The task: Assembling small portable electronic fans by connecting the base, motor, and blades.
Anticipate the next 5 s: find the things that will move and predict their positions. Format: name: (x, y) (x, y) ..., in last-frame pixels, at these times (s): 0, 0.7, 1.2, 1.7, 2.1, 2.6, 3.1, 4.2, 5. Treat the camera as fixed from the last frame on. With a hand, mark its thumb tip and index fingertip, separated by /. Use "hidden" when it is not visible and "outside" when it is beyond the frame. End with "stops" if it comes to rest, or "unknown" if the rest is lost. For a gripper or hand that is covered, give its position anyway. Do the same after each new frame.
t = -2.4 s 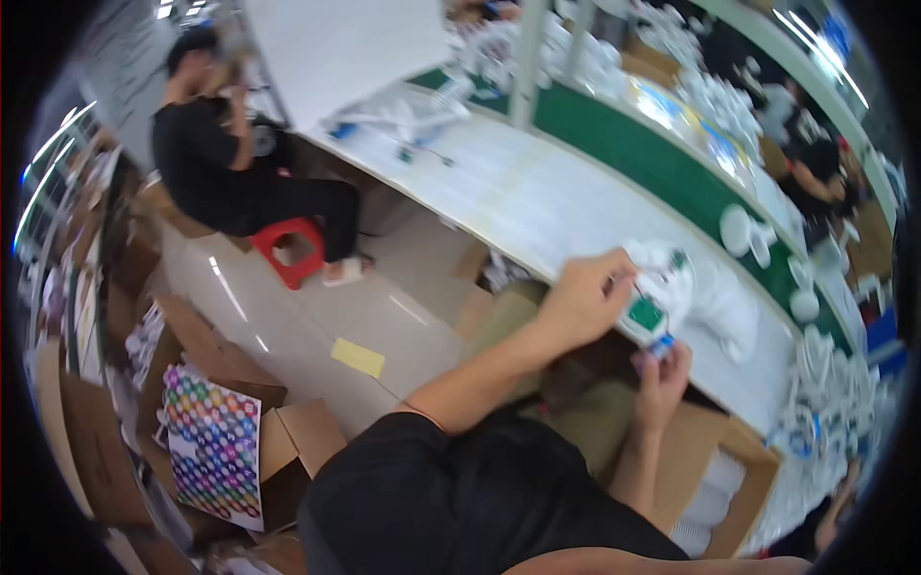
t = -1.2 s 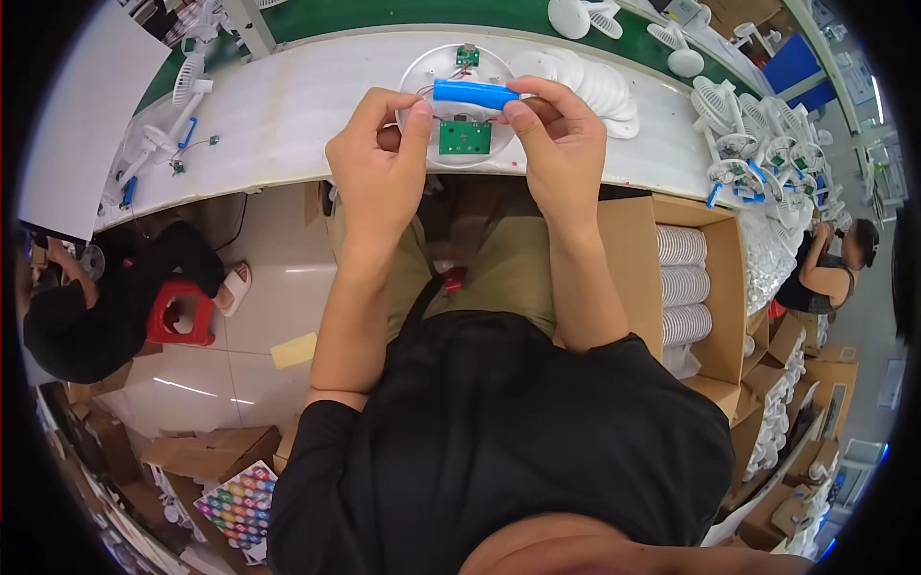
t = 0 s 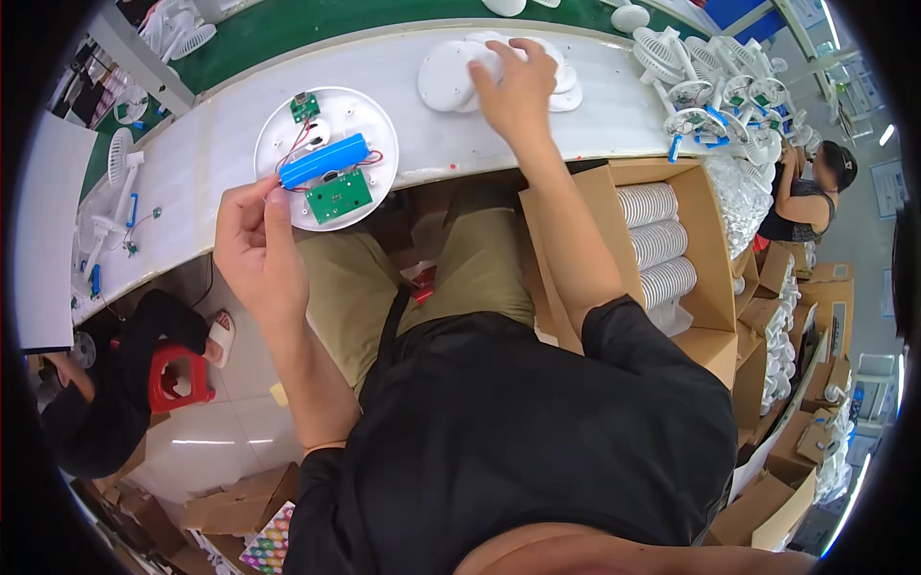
white portable fan: (327, 158) (324, 156) (328, 171) (328, 176) (337, 178) (341, 194) (354, 217) (408, 229) (437, 245)
round white base cover: (453, 75) (414, 99) (475, 146) (374, 190) (357, 209) (352, 217) (364, 243) (338, 304) (364, 304)
left hand: (277, 193)/(276, 185) (278, 188)/(250, 157) (285, 203)/(253, 174) (321, 232)/(283, 202) (339, 281)/(283, 243) (328, 289)/(271, 252) (352, 290)/(324, 254) (224, 258)/(286, 229) (282, 304)/(344, 273)
right hand: (477, 69)/(491, 47) (430, 130)/(421, 90) (503, 158)/(521, 98) (407, 176)/(406, 121) (389, 215)/(392, 144) (380, 234)/(383, 153) (360, 269)/(352, 217) (385, 319)/(338, 211) (374, 333)/(339, 230)

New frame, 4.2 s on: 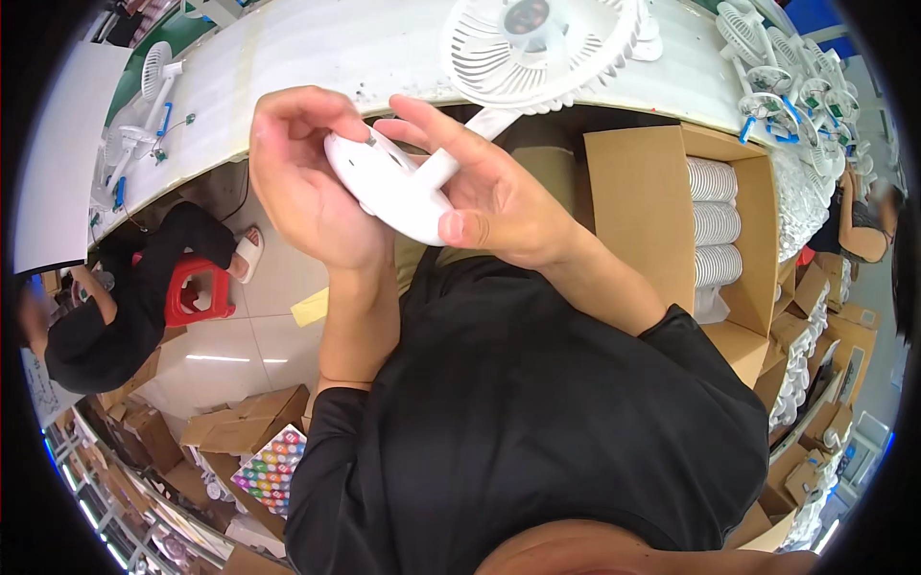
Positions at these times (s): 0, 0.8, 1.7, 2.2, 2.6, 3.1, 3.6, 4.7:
white portable fan: (475, 122) (504, 142) (503, 179) (539, 201) (540, 186) (425, 60) outside hidden
round white base cover: (377, 194) (391, 196) (384, 242) (398, 237) (405, 273) (381, 139) outside hidden
left hand: (246, 133)/(327, 107) (303, 172)/(390, 158) (271, 138)/(386, 157) (263, 161)/(407, 120) (270, 229)/(377, 145) (281, 108)/(310, 99) (362, 78)/(364, 77) (370, 80)/(365, 79)
right hand: (432, 218)/(392, 100) (415, 238)/(389, 124) (425, 278)/(393, 115) (441, 318)/(421, 96) (454, 327)/(397, 133) (394, 168)/(364, 107) outside outside

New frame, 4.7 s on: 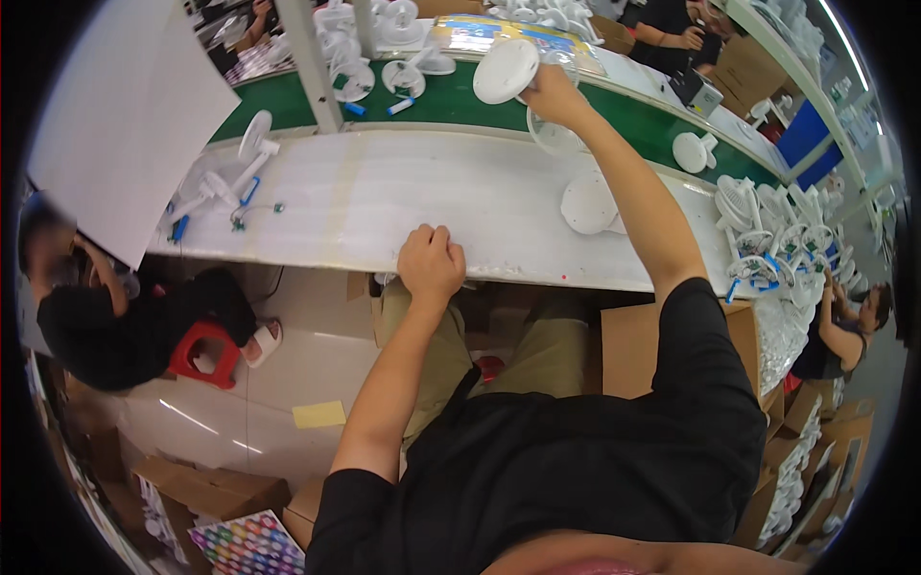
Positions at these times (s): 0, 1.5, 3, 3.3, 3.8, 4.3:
white portable fan: (535, 101) (486, 179) (137, 313) (139, 300) (112, 273) (84, 260)
round white base cover: (504, 70) (386, 190) stops
left hand: (450, 244)/(446, 242) (369, 199)/(355, 185) (146, 326)/(146, 313) (140, 315)/(143, 302) (108, 290)/(112, 275) (196, 313)/(201, 316)
right hand: (515, 88)/(511, 68) (464, 150)/(464, 138) (449, 206)/(443, 204) (448, 210)/(442, 207) (447, 210)/(442, 208) (440, 214)/(437, 212)

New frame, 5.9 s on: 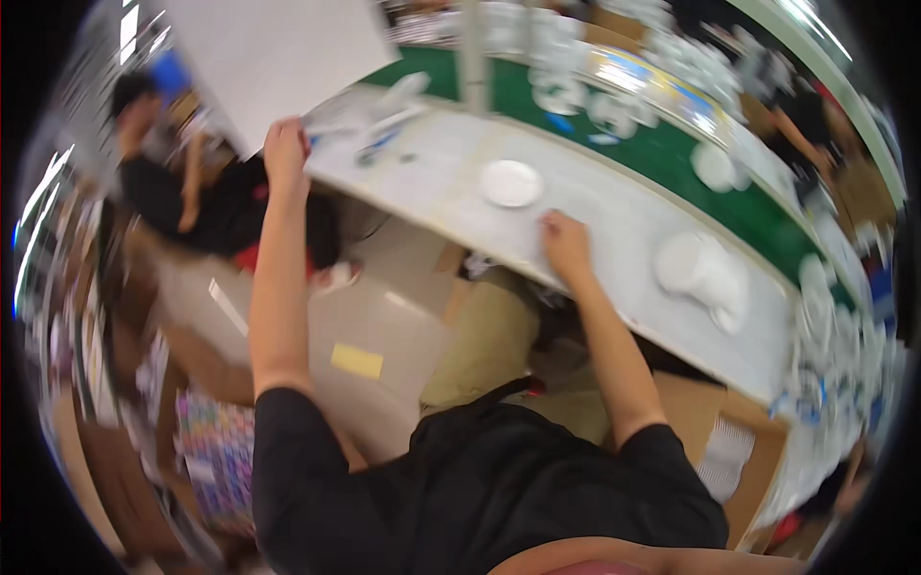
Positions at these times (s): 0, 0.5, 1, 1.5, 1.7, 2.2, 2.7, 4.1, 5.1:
round white base cover: (511, 183) (574, 205) (582, 208) (575, 208) stops
white portable fan: (616, 112) (616, 112) (616, 112) (616, 112) (616, 112) (616, 112) (639, 124) (662, 233) (618, 288)
left hand: (295, 121)/(301, 122) (553, 217)/(553, 193) (546, 219)/(550, 202) (414, 147)/(415, 142) (489, 166)/(481, 167) (498, 152)/(488, 156) (500, 150)/(490, 157) (538, 176)/(541, 181) (620, 308)/(617, 292)
right hand: (547, 224)/(544, 219) (580, 211)/(578, 204) (601, 179)/(602, 172) (587, 183)/(588, 177) (586, 183)/(586, 179) (617, 153)/(634, 142) (642, 128)/(645, 123) (683, 244)/(691, 217) (658, 318)/(660, 291)

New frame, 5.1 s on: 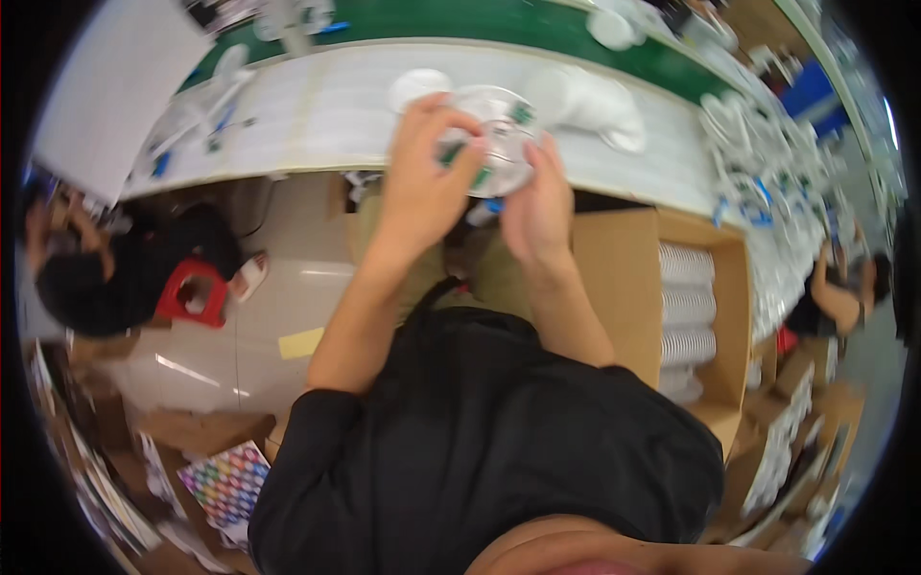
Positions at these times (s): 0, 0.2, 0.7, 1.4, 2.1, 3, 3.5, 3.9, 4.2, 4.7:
white portable fan: (486, 139) (490, 140) (487, 138) (462, 124) (473, 126) (466, 113) (448, 114) (455, 110) (441, 120) (327, 148)
left hand: (480, 143)/(472, 130) (498, 176)/(488, 146) (462, 118)/(455, 116) (442, 123)/(434, 123) (444, 127)/(442, 117) (437, 122)/(429, 113) (429, 110)/(413, 118) (438, 108)/(421, 116) (419, 122)/(404, 128) (261, 148)/(262, 153)
right hand: (533, 142)/(525, 118) (550, 138)/(515, 116) (515, 136)/(545, 102) (452, 127)/(449, 111) (474, 105)/(459, 95) (510, 142)/(500, 121) (478, 122)/(485, 104) (495, 126)/(491, 101) (491, 139)/(486, 110) (470, 123)/(464, 109)

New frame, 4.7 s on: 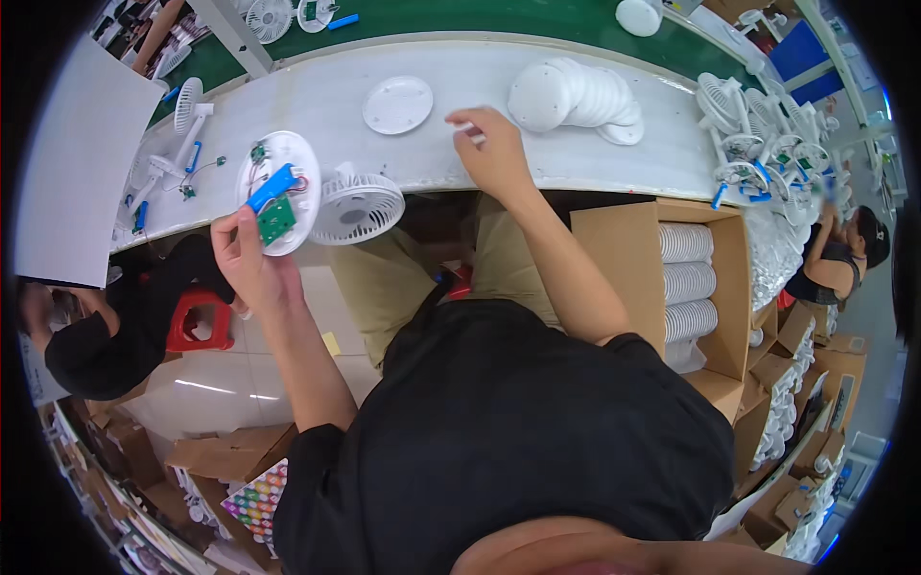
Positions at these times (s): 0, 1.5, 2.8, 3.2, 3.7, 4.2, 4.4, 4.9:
round white base cover: (397, 105) (505, 186) (408, 122) (407, 131) (405, 148) (410, 182) (398, 173) (397, 209)
white portable fan: (309, 198) (396, 116) (399, 112) (407, 130) (406, 143) (411, 167) (404, 151) (427, 181)
left hand: (239, 215)/(242, 218) (345, 137)/(342, 123) (366, 184)/(342, 142) (401, 211)/(354, 160) (379, 211)/(353, 167) (382, 223)/(379, 192) (321, 184)/(366, 177) (324, 180)/(373, 176)
right hand: (456, 137)/(449, 122) (533, 190)/(536, 145) (465, 119)/(464, 83) (454, 143)/(464, 94) (445, 184)/(442, 126) (417, 211)/(414, 160) (407, 197)/(418, 145) (411, 205)/(389, 170)

